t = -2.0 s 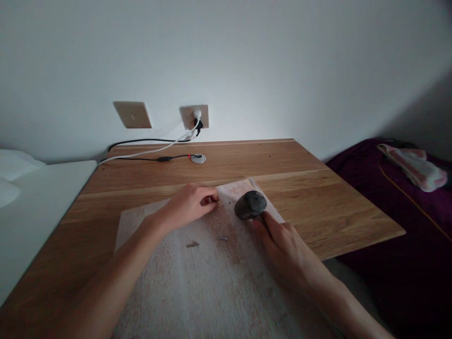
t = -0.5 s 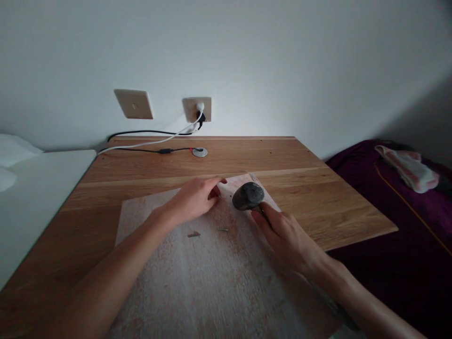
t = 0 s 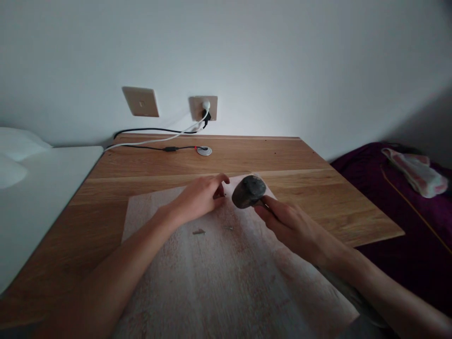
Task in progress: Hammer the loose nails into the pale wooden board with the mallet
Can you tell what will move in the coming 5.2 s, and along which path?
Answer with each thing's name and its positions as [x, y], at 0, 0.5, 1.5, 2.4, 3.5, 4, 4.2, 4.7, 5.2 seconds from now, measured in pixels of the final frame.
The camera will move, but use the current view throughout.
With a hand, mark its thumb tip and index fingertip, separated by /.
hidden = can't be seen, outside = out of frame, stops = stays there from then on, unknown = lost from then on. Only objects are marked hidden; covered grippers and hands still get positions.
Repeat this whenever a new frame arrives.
dark rubber mallet: [254, 196] [257, 196] [257, 202] [256, 198] [253, 190] [251, 198] [251, 198] [250, 192] [249, 185]
left hand: [221, 199]/[228, 186] [219, 196]/[230, 186] [222, 195]/[232, 184] [221, 199]/[229, 183] [219, 197]/[231, 174] stops
right hand: [255, 206]/[255, 217] [258, 205]/[260, 217] [256, 211]/[253, 219] [255, 207]/[256, 218] [253, 200]/[252, 212] [250, 207]/[253, 219] [252, 207]/[254, 219] [249, 203]/[251, 214] [246, 197]/[246, 207]

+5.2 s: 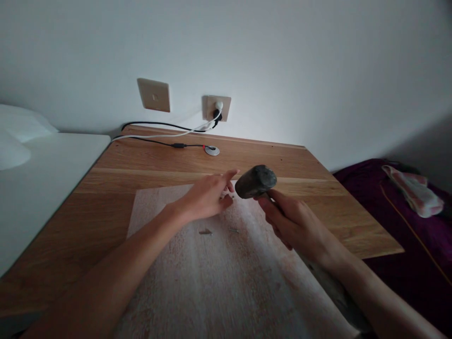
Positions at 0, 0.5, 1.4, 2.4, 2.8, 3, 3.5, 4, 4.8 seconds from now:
dark rubber mallet: [261, 188] [279, 209] [277, 215] [277, 216] [278, 215] [278, 215] [278, 215] [278, 216] [270, 193]
small steel nail: [205, 232] [205, 232] hidden [240, 200] [240, 193] [240, 194] [244, 196] hidden hidden
left hand: [226, 195]/[240, 172] [222, 178]/[233, 174] [205, 223]/[211, 231] [237, 201]/[243, 204] [236, 192]/[241, 196] [236, 191]/[242, 195] [240, 194]/[246, 197] [238, 193]/[249, 191] [240, 194]/[251, 188]
right hand: [257, 200]/[256, 210] [276, 217]/[273, 229] [276, 225]/[270, 235] [276, 226]/[271, 236] [276, 225]/[274, 239] [277, 226]/[274, 238] [276, 225]/[275, 238] [277, 226]/[274, 238] [270, 204]/[268, 215]

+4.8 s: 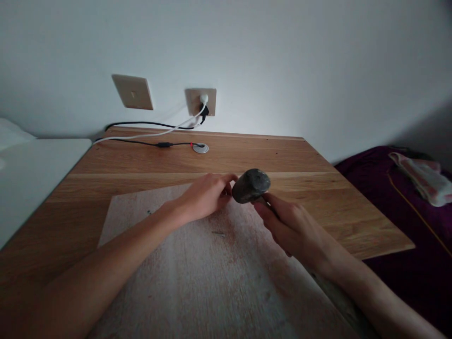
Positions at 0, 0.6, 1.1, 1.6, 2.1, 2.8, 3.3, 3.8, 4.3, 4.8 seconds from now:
dark rubber mallet: [257, 192] [267, 196] [272, 206] [260, 187] [269, 208] [268, 199] [257, 189] [287, 214] stops
small steel nail: [218, 233] [218, 233] [218, 233] [218, 233] [218, 233] [218, 233] [218, 233] [230, 213] [240, 195] [240, 189]
left hand: [228, 194]/[240, 187] [226, 195]/[240, 183] [229, 196]/[239, 179] [227, 195]/[241, 188] [228, 195]/[241, 181] [229, 195]/[239, 176] [221, 198]/[234, 179] [224, 241]/[224, 239] [240, 199]/[244, 203] [239, 190]/[245, 194]
right hand: [257, 205]/[257, 217] [263, 207]/[262, 221] [270, 216]/[267, 227] [256, 200]/[256, 211] [267, 217]/[264, 228] [263, 209]/[261, 220] [254, 200]/[254, 210] [285, 222]/[278, 232] stops

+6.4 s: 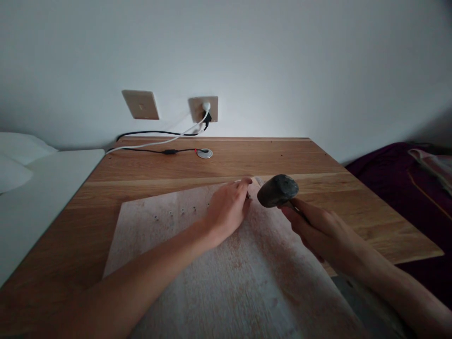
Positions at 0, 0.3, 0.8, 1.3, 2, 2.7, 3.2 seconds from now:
left hand: [245, 199]/[251, 185] [243, 199]/[251, 183] [242, 198]/[252, 178] [241, 198]/[252, 175] [244, 199]/[250, 176] stops

